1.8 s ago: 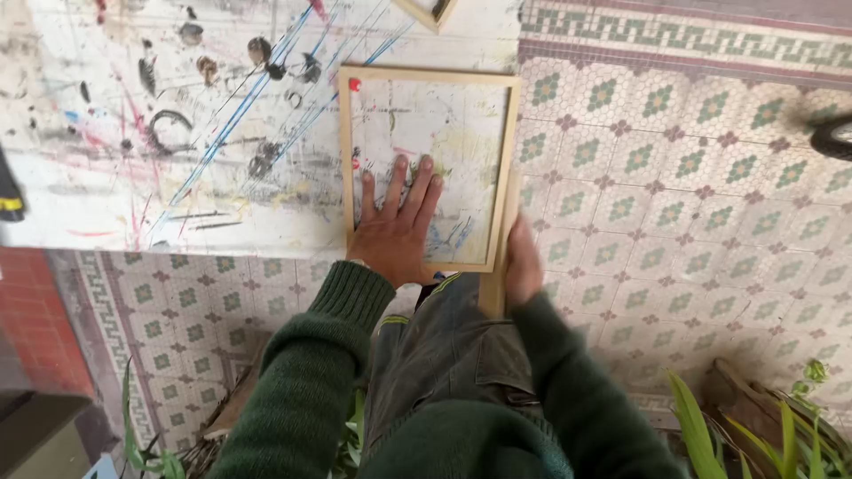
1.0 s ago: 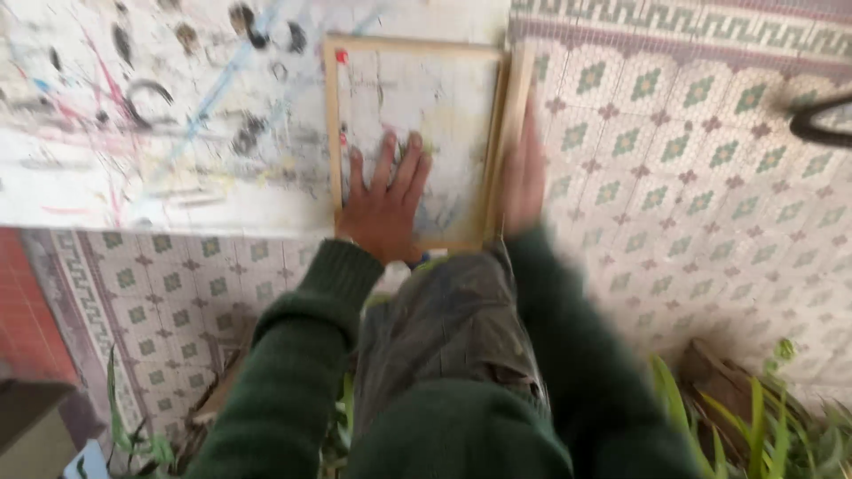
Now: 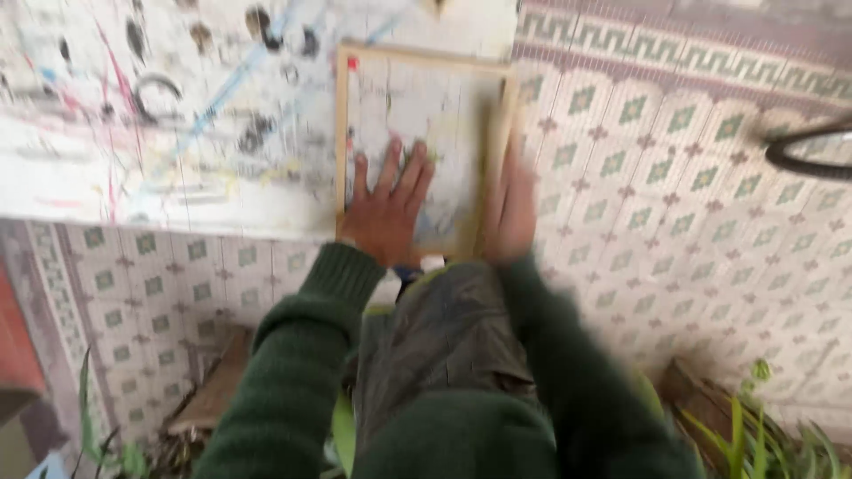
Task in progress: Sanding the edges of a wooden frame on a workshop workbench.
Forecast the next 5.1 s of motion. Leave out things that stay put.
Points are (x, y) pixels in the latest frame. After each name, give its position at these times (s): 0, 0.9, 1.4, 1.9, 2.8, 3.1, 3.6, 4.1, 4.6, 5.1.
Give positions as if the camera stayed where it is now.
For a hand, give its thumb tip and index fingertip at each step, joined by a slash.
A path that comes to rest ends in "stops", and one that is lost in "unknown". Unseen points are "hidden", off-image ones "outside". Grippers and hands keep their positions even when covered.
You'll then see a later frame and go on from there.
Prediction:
rectangular light wooden frame: (421, 150) (417, 147) (425, 155) (428, 167) (445, 176) (400, 175) (407, 183) (407, 184) (405, 182) (413, 180)
long wooden sanding block: (495, 166) (520, 100) (584, 27) (599, 317) (568, 450) (608, 405) (539, 229) (499, 184) (496, 193) (518, 149)
left hand: (425, 242)/(427, 161) (416, 259)/(426, 158) (424, 262)/(429, 162) (438, 273)/(435, 170) (416, 253)/(413, 248) (416, 252)/(416, 246) (425, 250)/(419, 250) (422, 259)/(418, 255) (432, 255)/(436, 194) (427, 263)/(446, 171)
right hand: (497, 180)/(514, 145) (516, 128)/(526, 90) (582, 43)/outside (596, 307)/(608, 283) (584, 450)/(615, 430) (621, 395)/(653, 365) (518, 229)/(526, 203) (474, 187)/(496, 165) (474, 191)/(498, 173) (521, 137)/(540, 101)

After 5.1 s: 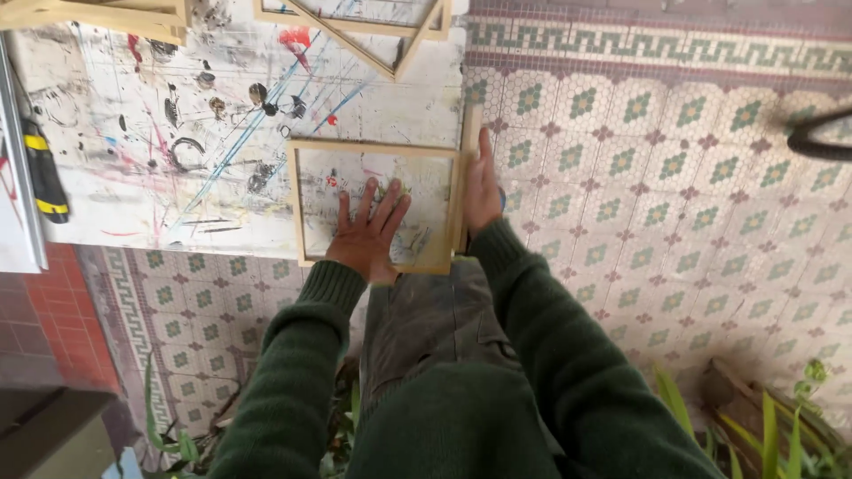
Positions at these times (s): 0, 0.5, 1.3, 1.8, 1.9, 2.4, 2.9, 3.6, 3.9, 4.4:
long wooden sanding block: (469, 173) (470, 154) (462, 255) (469, 224) (478, 139) (479, 145) (479, 152) (455, 285) (470, 174) (467, 216)
right hand: (469, 162)/(485, 130) (483, 148)/(488, 122) (472, 244)/(481, 217) (472, 221)/(483, 198) (490, 125)/(496, 97) (486, 144)/(490, 113) (487, 159)/(492, 125) (468, 242)/(479, 214) (476, 177)/(486, 144) (469, 220)/(484, 195)

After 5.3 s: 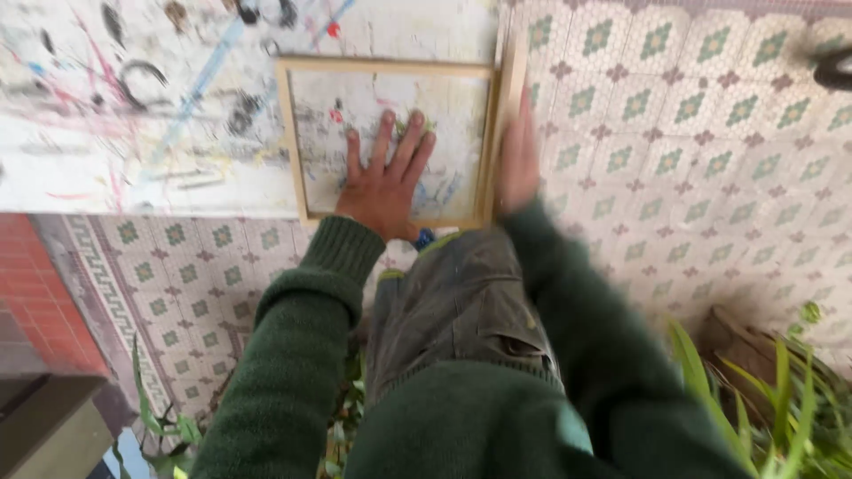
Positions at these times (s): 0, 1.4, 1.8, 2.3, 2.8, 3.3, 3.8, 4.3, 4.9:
long wooden sanding block: (506, 120) (496, 153) (510, 84) (497, 133) (492, 194) (485, 232) (487, 229) (491, 227) (497, 103)
right hand: (503, 141)/(516, 111) (501, 157)/(515, 122) (523, 86)/(521, 43) (497, 146)/(513, 109) (506, 193)/(512, 156) (501, 212)/(497, 179) (508, 206)/(493, 188) (515, 167)/(523, 133) (503, 104)/(517, 55)

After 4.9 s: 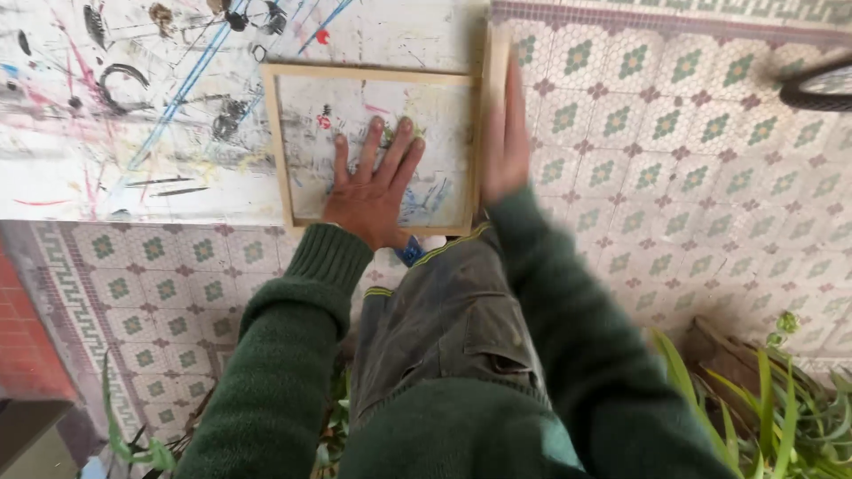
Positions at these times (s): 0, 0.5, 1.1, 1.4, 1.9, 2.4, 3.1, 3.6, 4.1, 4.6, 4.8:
rectangular light wooden frame: (377, 150) (384, 139) (389, 136) (391, 142) (392, 132) (383, 138) (385, 141) (387, 144) (391, 148) (389, 134) (388, 131)
long wooden sanding block: (493, 113) (499, 96) (514, 98) (494, 208) (504, 161) (514, 125) (482, 243) (484, 239) (488, 223) (499, 165) (506, 151)
left hand: (410, 248)/(419, 143) (409, 245)/(428, 136) (405, 239)/(431, 134) (407, 230)/(431, 130) (409, 241)/(429, 132) (406, 236)/(427, 129) (406, 240)/(427, 132) (401, 240)/(425, 134) (402, 245)/(426, 136) stops
right hand: (499, 115)/(514, 66) (504, 99)/(521, 48) (510, 118)/(529, 72) (489, 223)/(498, 187) (496, 177)/(507, 140) (506, 137)/(518, 95) (484, 243)/(486, 210) (485, 239)/(490, 204) (479, 237)/(489, 201) (494, 188)/(506, 152) (492, 173)/(514, 141)

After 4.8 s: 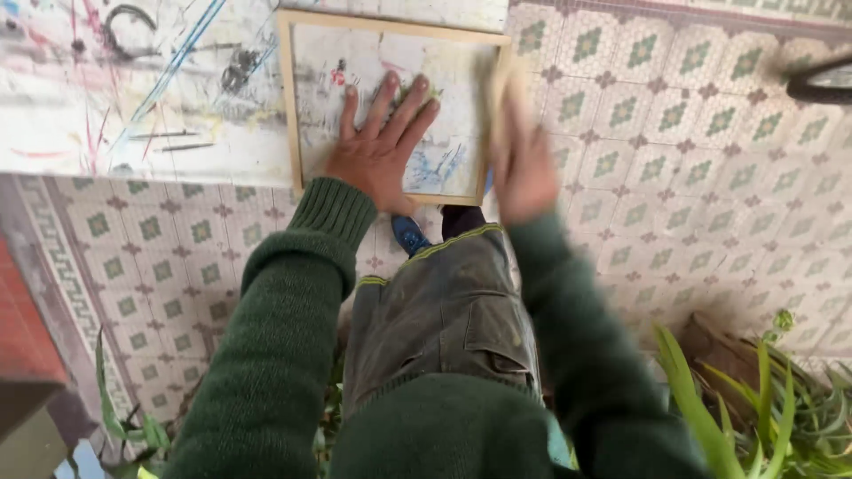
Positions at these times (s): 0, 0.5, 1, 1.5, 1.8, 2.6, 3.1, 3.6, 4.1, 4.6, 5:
rectangular light wooden frame: (391, 108) (390, 118) (389, 126) (392, 130) (393, 130) (388, 127) (390, 138) (391, 141) (392, 137) (398, 135) (395, 147)
long wooden sanding block: (509, 122) (490, 173) (486, 209) (491, 228) (525, 83) (507, 91) (522, 69) (515, 71) (515, 64) (520, 76) (517, 75)
left hand: (413, 223)/(431, 115) (413, 224)/(431, 118) (414, 219)/(428, 112) (415, 225)/(429, 118) (419, 229)/(431, 119) (417, 231)/(435, 122) (417, 229)/(437, 124) (420, 233)/(432, 127) (422, 235)/(430, 126) (431, 240)/(432, 130) (429, 237)/(431, 132)
right hand: (496, 147)/(516, 112) (481, 192)/(496, 160) (482, 226)/(487, 188) (486, 234)/(492, 198) (506, 109)/(529, 65) (498, 117)/(509, 70) (510, 95)/(528, 48) (519, 72)/(534, 23) (518, 72)/(531, 18) (535, 80)/(534, 35) (526, 91)/(517, 54)

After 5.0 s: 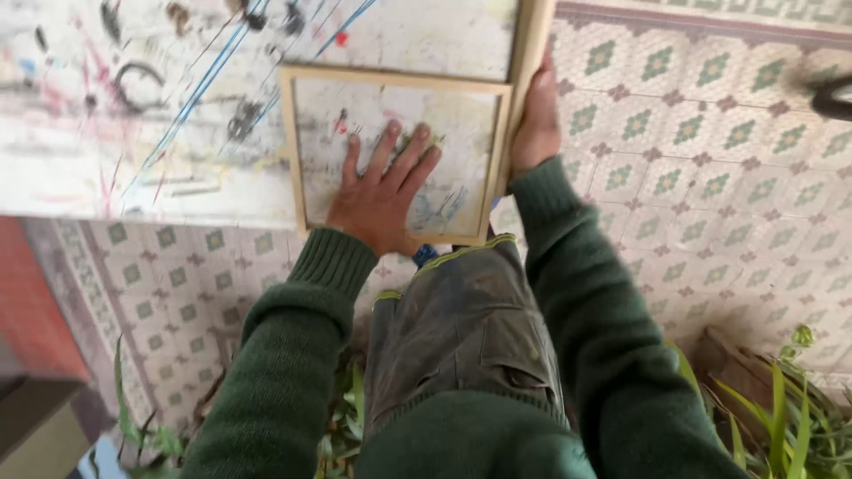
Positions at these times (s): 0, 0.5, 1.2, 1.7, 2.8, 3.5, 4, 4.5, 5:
rectangular light wooden frame: (394, 156) (397, 149) (397, 152) (388, 154) (404, 141) (402, 152) (390, 170) (446, 180) (423, 152)
long wooden sanding block: (527, 80) (536, 75) (492, 233) (493, 199) (529, 132) (519, 335) (534, 440) (552, 444) (622, 426)
left hand: (427, 248)/(432, 142) (424, 252)/(432, 141) (420, 249)/(432, 145) (428, 254)/(424, 148) (431, 239)/(444, 138) (423, 248)/(441, 149) (288, 192)/(296, 183) (427, 269)/(425, 262) (434, 247)/(436, 241)
right hand: (536, 100)/(529, 56) (541, 114)/(537, 75) (515, 205)/(514, 170) (505, 189)/(512, 153) (511, 170)/(525, 131) (507, 348)/(518, 322) (534, 437)/(563, 422) (560, 435)/(595, 420) (632, 419)/(667, 399)

